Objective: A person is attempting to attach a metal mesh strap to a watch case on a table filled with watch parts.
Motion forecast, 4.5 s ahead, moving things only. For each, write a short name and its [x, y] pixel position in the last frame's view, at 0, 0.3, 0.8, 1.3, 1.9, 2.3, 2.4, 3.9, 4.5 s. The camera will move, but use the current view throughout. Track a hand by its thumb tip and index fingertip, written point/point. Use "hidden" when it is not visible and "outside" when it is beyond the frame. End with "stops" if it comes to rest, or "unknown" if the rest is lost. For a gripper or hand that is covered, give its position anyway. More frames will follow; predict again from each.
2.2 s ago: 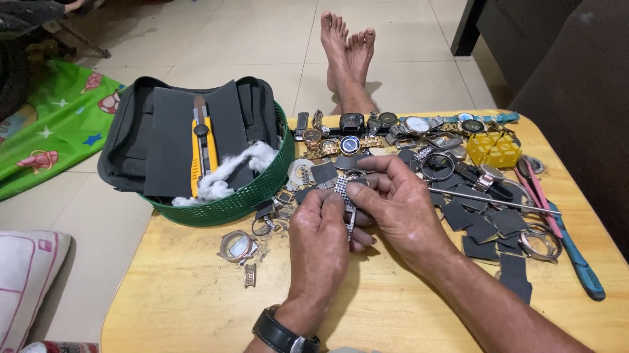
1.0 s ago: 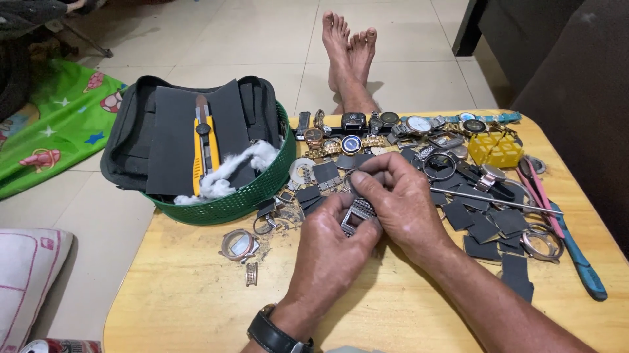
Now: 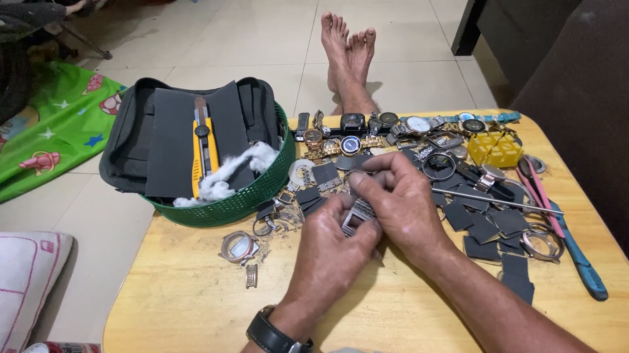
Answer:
silver square watch case with metal link strap: [358, 213] [354, 212] [341, 203] [347, 203] [350, 208] [348, 201] [346, 200] [358, 208] [355, 206]
left hand: [377, 228]/[372, 205] [374, 227]/[369, 204] [364, 215]/[343, 178] [368, 219]/[353, 186] [372, 221]/[360, 178] [366, 216]/[341, 181] [364, 216]/[344, 181] [364, 215]/[360, 184] [368, 217]/[367, 188]

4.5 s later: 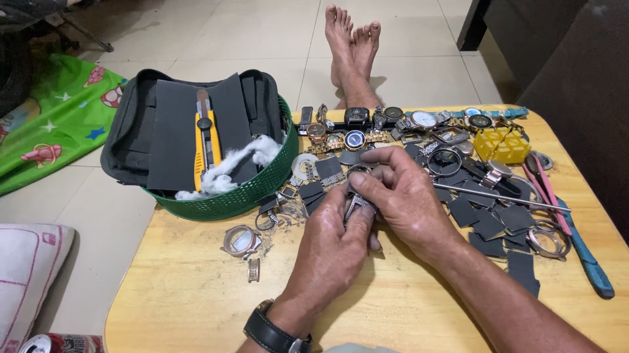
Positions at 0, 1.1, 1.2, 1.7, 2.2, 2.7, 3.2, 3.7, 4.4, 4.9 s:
silver square watch case with metal link strap: [358, 202] [356, 195] [357, 194] [360, 196] [358, 197] [348, 196] [356, 197] [353, 197] [353, 187] [349, 186]
small dark sandpaper piece: hidden [369, 167] [367, 164] [365, 164] [363, 169] [357, 190] [363, 178] hidden hidden [365, 172]
left hand: [371, 213]/[370, 184] [364, 208]/[369, 177] [364, 207]/[372, 178] [364, 206]/[369, 175] [363, 207]/[368, 181] [356, 203]/[353, 174] [363, 206]/[364, 186] [367, 208]/[368, 200] [357, 202]/[365, 192] [348, 197]/[354, 186]
right hand: [359, 182]/[360, 159] [368, 181]/[366, 156] [368, 178]/[367, 157] [373, 170]/[371, 157] [366, 178]/[369, 160] [362, 184]/[354, 148] [368, 173]/[364, 157] [359, 187]/[357, 163] [360, 186]/[356, 157] [363, 184]/[366, 152]

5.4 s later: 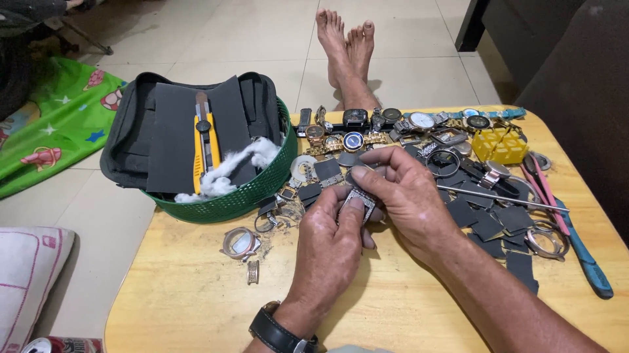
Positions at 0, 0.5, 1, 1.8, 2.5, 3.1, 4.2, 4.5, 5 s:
silver square watch case with metal link strap: [360, 198] [356, 196] [355, 192] [354, 194] [347, 185] [351, 189] [359, 193] [363, 196] [345, 187]
small dark sandpaper piece: [353, 178] [360, 180] [365, 168] hidden hidden [363, 165] [356, 177] stops
left hand: [361, 204]/[370, 197] [358, 205]/[365, 194] [354, 202]/[359, 191] [358, 206]/[362, 193] [349, 198]/[356, 188] [350, 199]/[350, 183] [358, 203]/[364, 191] [362, 205]/[368, 199] [347, 197]/[352, 185]

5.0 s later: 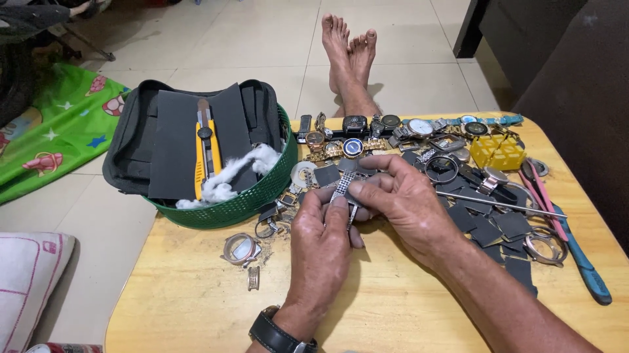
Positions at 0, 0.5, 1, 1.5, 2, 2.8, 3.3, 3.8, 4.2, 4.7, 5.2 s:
silver square watch case with metal link strap: [343, 193] [355, 197] [353, 203] [350, 200] [359, 207] [352, 196] [354, 202] [350, 196] [355, 203] [352, 196] [350, 193]
small dark sandpaper piece: [357, 181] [362, 173] [359, 185] [356, 197] [358, 188] [362, 175] [364, 178] [366, 182] [366, 178] [366, 174] [365, 170]
left hand: [345, 203]/[350, 191] [350, 204]/[356, 194] [356, 212]/[363, 203] [356, 210]/[359, 198] [369, 224]/[373, 210] [354, 208]/[361, 192] [360, 211]/[366, 199] [350, 206]/[353, 189] [360, 213]/[366, 199] [355, 212]/[357, 195] [349, 206]/[353, 192]
right hand: [358, 192]/[359, 164] [369, 177]/[365, 166] [355, 189]/[348, 166] [358, 190]/[357, 166] [358, 189]/[358, 170] [367, 187]/[367, 165] [359, 186]/[363, 167] [367, 195]/[364, 164] [364, 186]/[366, 166] [364, 192]/[362, 167] [369, 186]/[371, 163]

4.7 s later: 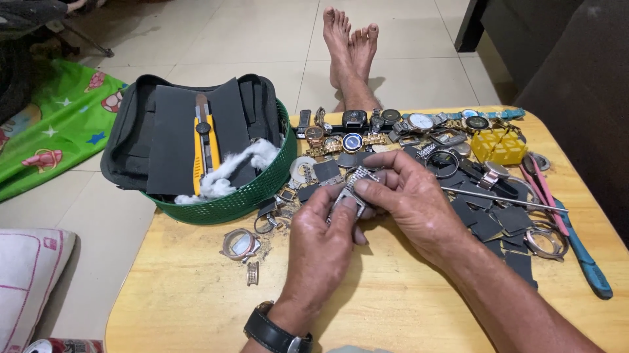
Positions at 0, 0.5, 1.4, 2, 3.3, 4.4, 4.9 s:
silver square watch case with metal link strap: [353, 191] [350, 189] [356, 190] [349, 198] [368, 201] [358, 202] [353, 199]
left hand: [356, 208]/[358, 190] [349, 202]/[353, 188] [357, 198]/[364, 205] [339, 188]/[350, 193] [373, 213]/[367, 179] [353, 203]/[374, 202] [362, 208]/[354, 170]
right hand: [365, 188]/[363, 163] [370, 181]/[372, 159] [368, 186]/[364, 161] [358, 186]/[358, 164] [363, 173]/[365, 161] [364, 176]/[365, 167] [358, 187]/[358, 160]

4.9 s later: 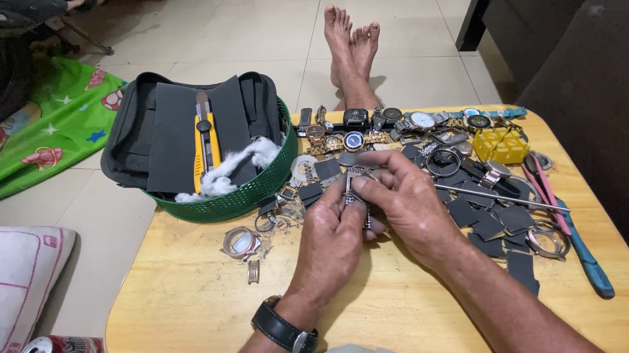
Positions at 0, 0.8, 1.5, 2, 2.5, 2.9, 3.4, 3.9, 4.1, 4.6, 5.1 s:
silver square watch case with metal link strap: [354, 198] [365, 195] [358, 192] [359, 190] [360, 195] [362, 196] [352, 189] [357, 196] [365, 191] [354, 186] [361, 192]
small dark sandpaper piece: [362, 174] [367, 172] hidden hidden hidden hidden [361, 170] [363, 169] [364, 169] [369, 173] [368, 161]
left hand: [362, 207]/[355, 169] [369, 207]/[378, 198] [365, 209]/[373, 184] [367, 209]/[380, 197] [365, 206]/[373, 175] [367, 206]/[383, 195] [356, 201]/[356, 167] [367, 204]/[381, 196] [364, 205]/[378, 186] [356, 200]/[362, 173] [362, 204]/[369, 179]
right hand: [359, 186]/[358, 158] [371, 174]/[371, 160] [362, 191]/[357, 164] [358, 186]/[360, 166] [364, 178]/[363, 162] [362, 176]/[363, 158] [366, 179]/[367, 155] [359, 181]/[359, 166] [369, 172]/[368, 162] [372, 179]/[364, 157] [366, 172]/[364, 170]

